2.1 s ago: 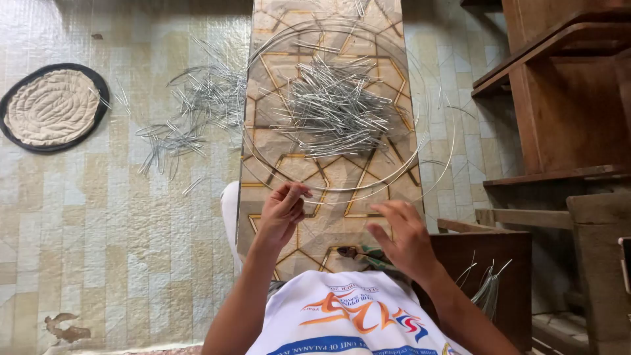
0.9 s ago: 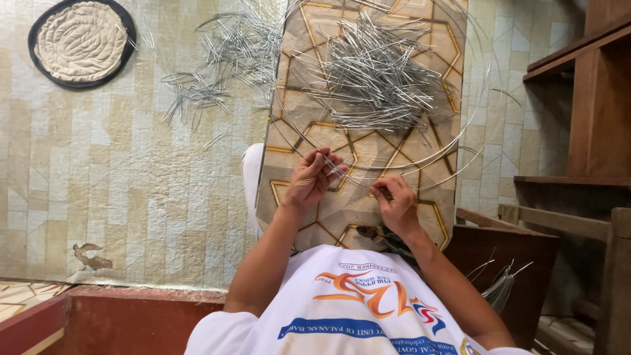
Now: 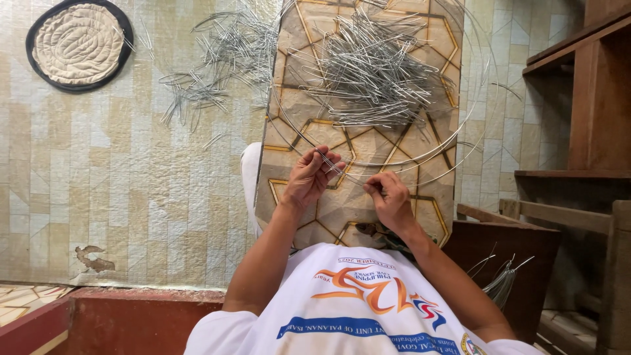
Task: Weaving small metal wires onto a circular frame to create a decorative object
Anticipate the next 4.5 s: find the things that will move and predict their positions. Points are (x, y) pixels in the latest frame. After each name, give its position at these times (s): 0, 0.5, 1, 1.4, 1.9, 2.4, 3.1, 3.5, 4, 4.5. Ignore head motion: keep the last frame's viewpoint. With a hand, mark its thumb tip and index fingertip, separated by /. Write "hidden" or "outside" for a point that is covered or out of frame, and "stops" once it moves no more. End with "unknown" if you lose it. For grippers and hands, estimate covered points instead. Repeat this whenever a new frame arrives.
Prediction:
left hand: (318, 156)/(325, 147) (317, 155)/(323, 146) (316, 155)/(321, 148) (312, 156)/(317, 153) (317, 159)/(322, 156) (359, 190)/(361, 183) (365, 190)/(366, 184) (362, 188)/(363, 185) (362, 186)/(366, 186) (374, 198)/(383, 196)
right hand: (364, 185)/(368, 183) (363, 186)/(367, 184) (364, 184)/(367, 184) (358, 191)/(358, 183) (363, 189)/(362, 187) (365, 191)/(365, 189) (368, 193)/(366, 187) (379, 191)/(376, 189) (378, 188)/(373, 189) (377, 185)/(371, 188)

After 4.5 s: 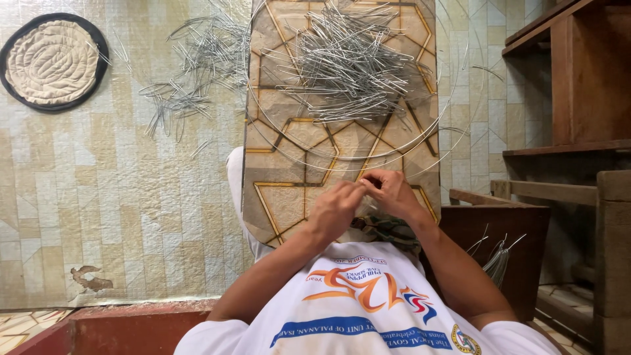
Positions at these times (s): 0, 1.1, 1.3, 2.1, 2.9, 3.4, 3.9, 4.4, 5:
left hand: (360, 193)/(368, 191) (336, 195)/(335, 183) (352, 190)/(353, 186) (354, 200)/(363, 195) (355, 197)/(360, 201) (349, 202)/(348, 205) (342, 206)/(344, 209) (337, 204)/(340, 197) (337, 201)/(340, 199)
right hand: (362, 180)/(357, 183) (355, 183)/(353, 184) (353, 187)/(351, 187) (347, 210)/(369, 211) (354, 206)/(361, 213) (350, 206)/(350, 215) (344, 210)/(345, 219) (340, 205)/(346, 215) (341, 202)/(344, 211)

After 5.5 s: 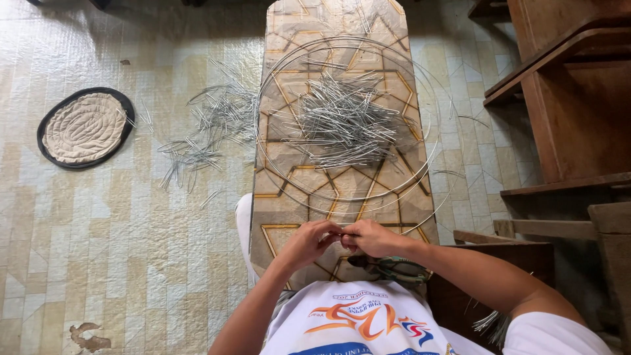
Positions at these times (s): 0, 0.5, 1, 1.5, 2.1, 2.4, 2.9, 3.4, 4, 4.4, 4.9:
right hand: (343, 240)/(347, 250) (343, 239)/(346, 249) (345, 237)/(347, 239) (347, 233)/(347, 240) (345, 230)/(351, 242) (347, 233)/(349, 242) (346, 233)/(348, 241) (348, 240)/(347, 233) (365, 230)/(361, 231) (367, 229)/(362, 234) (365, 224)/(364, 232)

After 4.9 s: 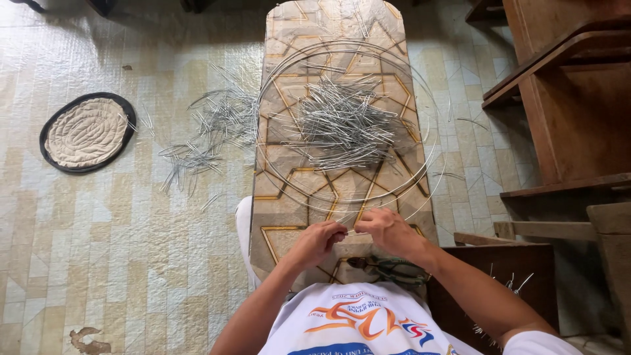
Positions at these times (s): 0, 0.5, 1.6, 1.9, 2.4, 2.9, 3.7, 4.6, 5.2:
left hand: (346, 236)/(347, 235) (337, 241)/(339, 241) (342, 243)/(337, 247) (343, 241)/(334, 248) (351, 234)/(349, 237) (345, 241)/(352, 242) (338, 240)/(352, 244) (359, 225)/(353, 230) (366, 235)/(360, 233)
right hand: (364, 225)/(364, 233) (357, 235)/(359, 236) (369, 239)/(364, 242) (369, 239)/(367, 242) (355, 238)/(358, 239) (359, 242)/(363, 248) (359, 244)/(358, 245) (373, 223)/(375, 223) (373, 225)/(377, 231)

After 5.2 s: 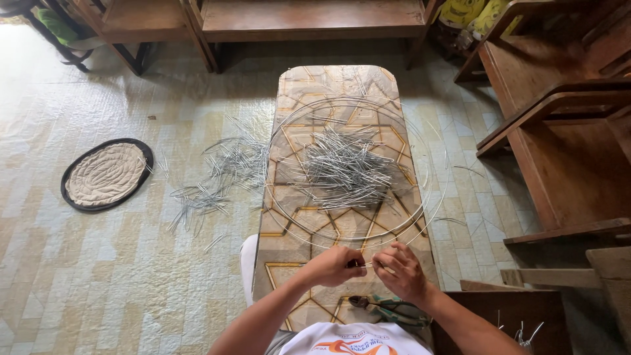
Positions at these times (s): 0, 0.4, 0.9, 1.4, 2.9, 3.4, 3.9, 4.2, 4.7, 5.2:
green-handled cutting pliers: (386, 308) (386, 308) (386, 308) (386, 308) (392, 290) (390, 279) stops
left hand: (366, 272)/(361, 271) (367, 271)/(357, 270) (359, 266)/(350, 268) (356, 263)/(355, 265) (351, 258)/(348, 257) (350, 260)/(352, 259) (353, 260)/(351, 262) stops
right hand: (372, 262)/(376, 267) (374, 261)/(376, 265) (372, 258)/(371, 260) (366, 262)/(369, 260) (389, 307)/(394, 309) (387, 296)/(391, 298) (380, 291)/(389, 298) (384, 295)/(394, 303) (375, 297)/(386, 279) (374, 306)/(384, 297)

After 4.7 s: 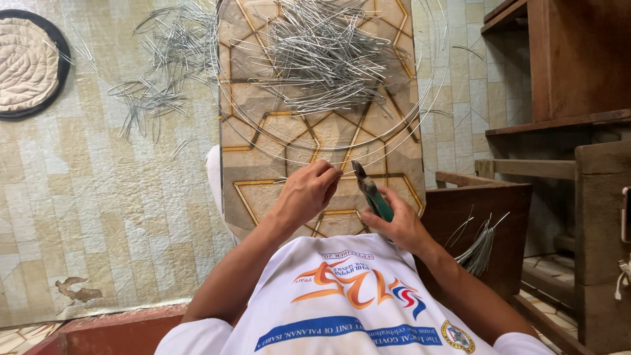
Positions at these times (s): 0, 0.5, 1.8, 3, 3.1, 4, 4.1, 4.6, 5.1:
large coil of thin silver wire: (319, 60) (318, 61) (321, 51) (321, 51) (321, 51) (323, 51) (328, 52) (334, 47) (334, 69)
green-handled cutting pliers: (373, 195) (373, 197) (365, 202) (373, 217) stops
small bunch of short cut wires: hidden hidden (325, 175) outside stops
left hand: (336, 180)/(333, 184) (338, 182)/(335, 185) (321, 177)/(325, 167) (322, 179)/(319, 175) (323, 181)/(313, 172) (338, 166)/(344, 163) (334, 165)/(340, 165) (308, 155)/(318, 157) (305, 150)/(317, 151)
right hand: (358, 216)/(371, 194) (357, 223)/(367, 210) (368, 220)/(375, 192) (459, 62)/(470, 28) (452, 60)/(456, 49) (381, 145)/(387, 118) (460, 66)/(451, 65) (452, 51)/(446, 48) (398, 143)/(400, 134)

